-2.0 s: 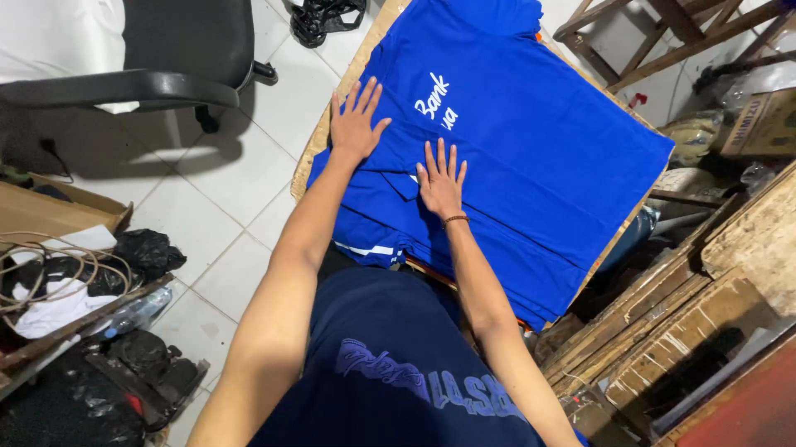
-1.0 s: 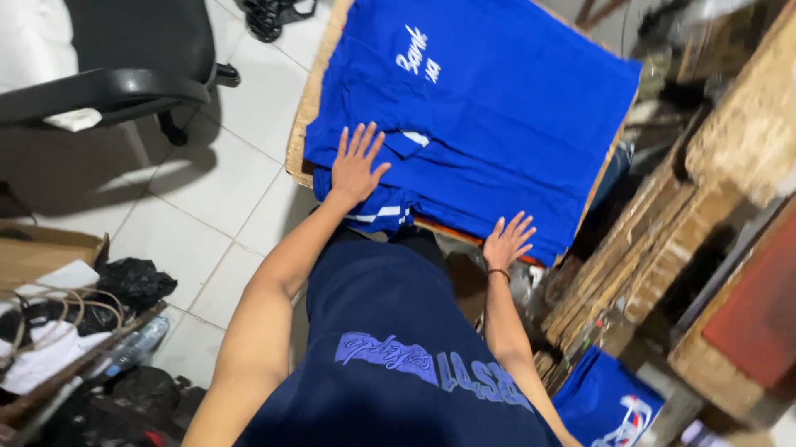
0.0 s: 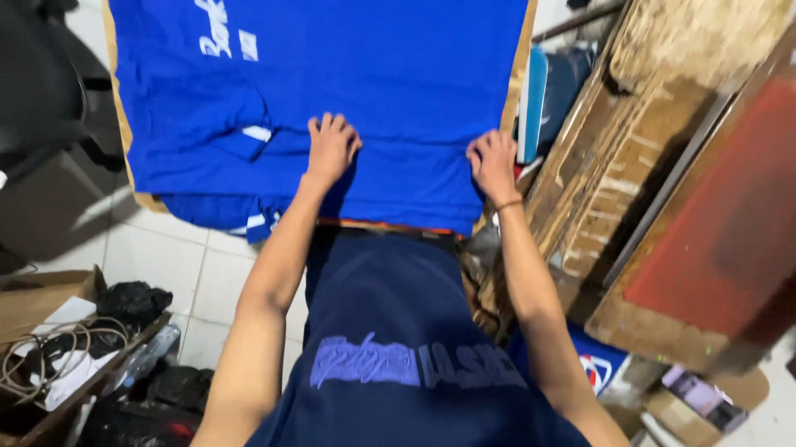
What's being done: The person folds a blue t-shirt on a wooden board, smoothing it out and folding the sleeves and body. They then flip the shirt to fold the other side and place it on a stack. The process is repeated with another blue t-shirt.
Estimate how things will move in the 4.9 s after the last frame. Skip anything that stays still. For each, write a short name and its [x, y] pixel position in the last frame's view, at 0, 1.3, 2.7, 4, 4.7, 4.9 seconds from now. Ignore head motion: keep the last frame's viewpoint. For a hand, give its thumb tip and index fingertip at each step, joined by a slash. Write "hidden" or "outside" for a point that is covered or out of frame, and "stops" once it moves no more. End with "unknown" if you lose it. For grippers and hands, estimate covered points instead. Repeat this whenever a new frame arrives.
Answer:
blue printed t-shirt: [317, 143] [341, 127] [335, 132] [331, 136] stops
left hand: [359, 143]/[352, 141] [416, 140]/[420, 129] [330, 133]/[330, 128] [359, 153]/[355, 148] [417, 165]/[400, 119] [418, 172]/[397, 124]
right hand: [468, 154]/[472, 153] [482, 144]/[483, 133] [473, 146]/[475, 134] [473, 156]/[478, 151] [421, 146]/[433, 115] [444, 140]/[458, 114]

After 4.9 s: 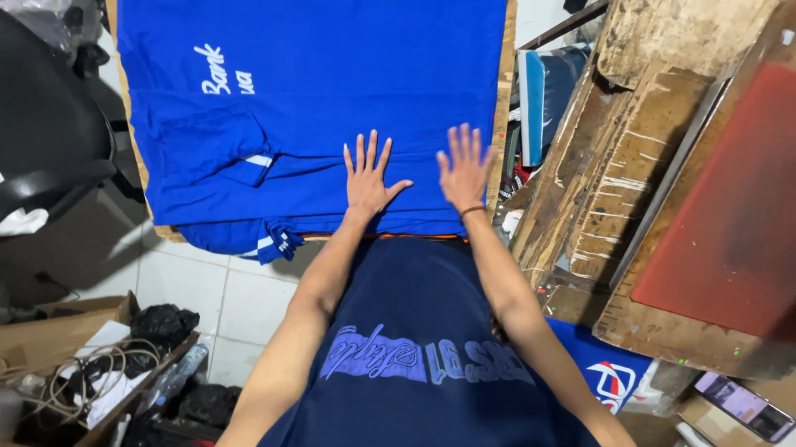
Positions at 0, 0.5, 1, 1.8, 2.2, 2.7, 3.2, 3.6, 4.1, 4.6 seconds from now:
blue printed t-shirt: [321, 158] [321, 158] [328, 155] [313, 155] [299, 155] stops
left hand: [413, 184]/[390, 139] [448, 217]/[454, 195] [485, 200]/[486, 189] [458, 155]/[464, 129] [381, 147]/[401, 137] [393, 137]/[402, 126] [422, 173]/[422, 144] [424, 185]/[418, 151] [416, 187]/[412, 156] [386, 184]/[383, 157]
right hand: [438, 151]/[450, 125] [520, 197]/[530, 186] [492, 205]/[490, 194] [466, 151]/[450, 146] [441, 159]/[442, 145] [396, 157]/[406, 131] [417, 117]/[423, 88] [411, 114]/[417, 85] [410, 151]/[414, 122] [391, 143]/[401, 109]

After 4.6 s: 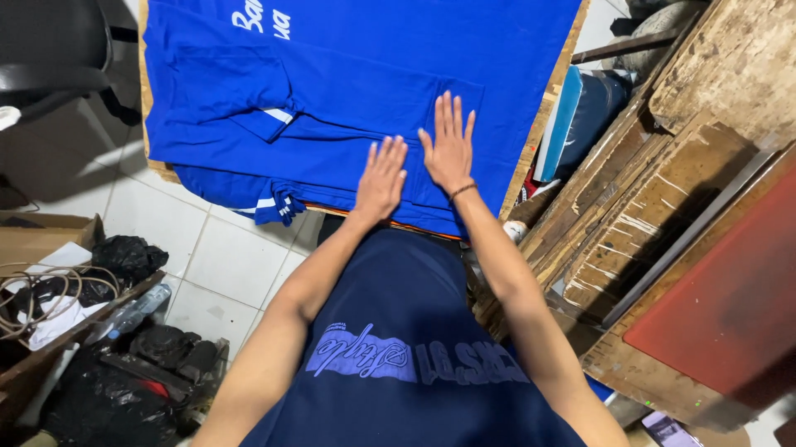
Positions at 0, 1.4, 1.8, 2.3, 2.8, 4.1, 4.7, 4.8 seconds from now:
blue printed t-shirt: [311, 122] [311, 122] [311, 122] [311, 122] [316, 118] [241, 115] [226, 118] [229, 118]
left hand: [404, 171]/[407, 143] [383, 159]/[375, 131] [381, 169]/[370, 140] [425, 179]/[425, 154] [444, 183]/[438, 176] [203, 161]/[206, 166] [149, 158]/[154, 160] [152, 156]/[159, 159]
right hand: [419, 129]/[437, 97] [401, 167]/[423, 136] [437, 91]/[469, 64] [431, 184]/[465, 160] [433, 216]/[442, 206] [189, 39]/[189, 26] [137, 20]/[140, 14] [133, 20]/[134, 13]

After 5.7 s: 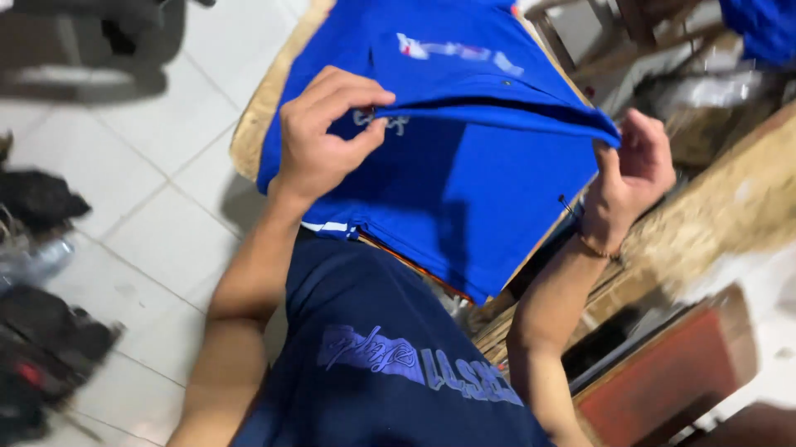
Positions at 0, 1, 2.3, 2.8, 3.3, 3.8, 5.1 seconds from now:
blue printed t-shirt: [473, 81] [467, 168] [485, 166] [479, 166] [473, 168] stops
left hand: [387, 112]/[394, 99] [408, 174]/[402, 172] [499, 77]/[482, 89] [494, 84]/[476, 93] [518, 114]/[520, 98] [510, 137]/[514, 104] [416, 166]/[420, 149]
right hand: [591, 136]/[630, 111] [480, 231]/[481, 237] [551, 163]/[539, 171] [548, 155]/[539, 170] [558, 165]/[559, 160] [525, 148]/[551, 146] [485, 229]/[509, 226]

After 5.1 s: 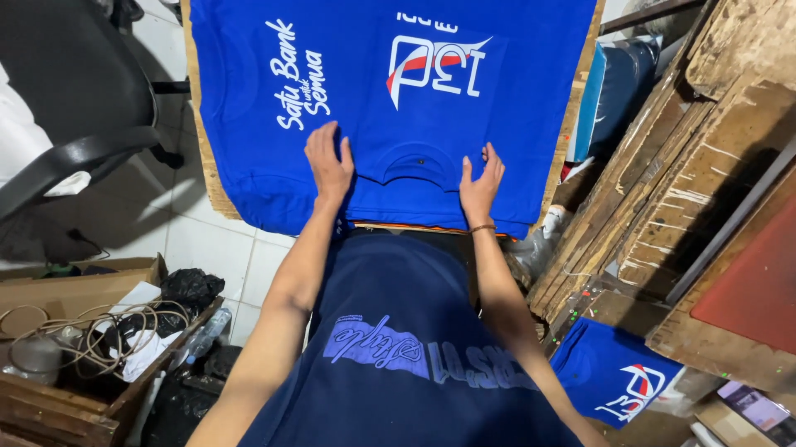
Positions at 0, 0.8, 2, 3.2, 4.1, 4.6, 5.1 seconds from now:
blue printed t-shirt: [425, 102] [426, 102] [534, 371] [605, 386] [620, 373] stops
left hand: [346, 139]/[336, 122] [383, 117]/[351, 106] [534, 346]/[533, 332] [643, 363]/[628, 349] [638, 411]/[666, 407] [619, 393]/[643, 383] [525, 273]/[545, 257]
right hand: [464, 159]/[488, 142] [467, 124]/[469, 129] [530, 404]/[528, 400] [576, 409]/[565, 401] [621, 422]/[638, 434] [613, 417]/[619, 424] [594, 391]/[617, 403]

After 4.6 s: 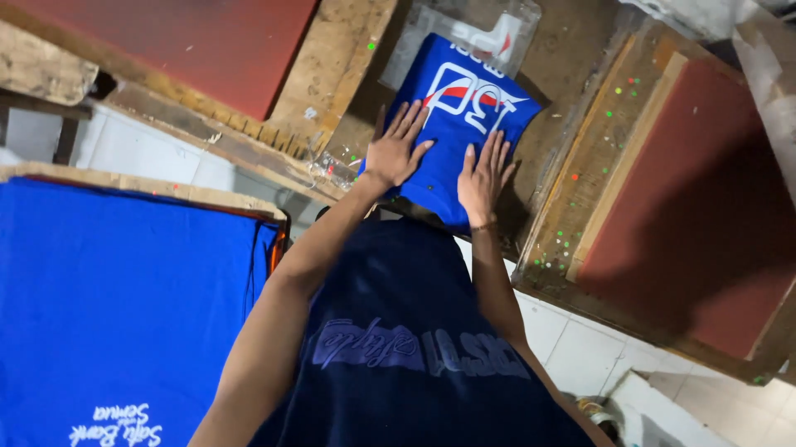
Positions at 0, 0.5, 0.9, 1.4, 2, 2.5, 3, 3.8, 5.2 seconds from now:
blue printed t-shirt: [124, 323] [124, 323] [124, 323] [124, 323] [124, 323] [130, 356] [139, 349] [132, 356] [128, 387]
left hand: [434, 144]/[428, 109] [266, 261]/[234, 250] [202, 437]/outside outside outside outside outside outside outside
right hand: [471, 149]/[493, 133] [407, 191]/[419, 166] [228, 298]/[207, 287] [241, 251]/[231, 226] [232, 249]/[221, 221] [238, 237]/[224, 211] [231, 224]/[232, 211] [227, 225]/[231, 216] [225, 238]/[213, 242]

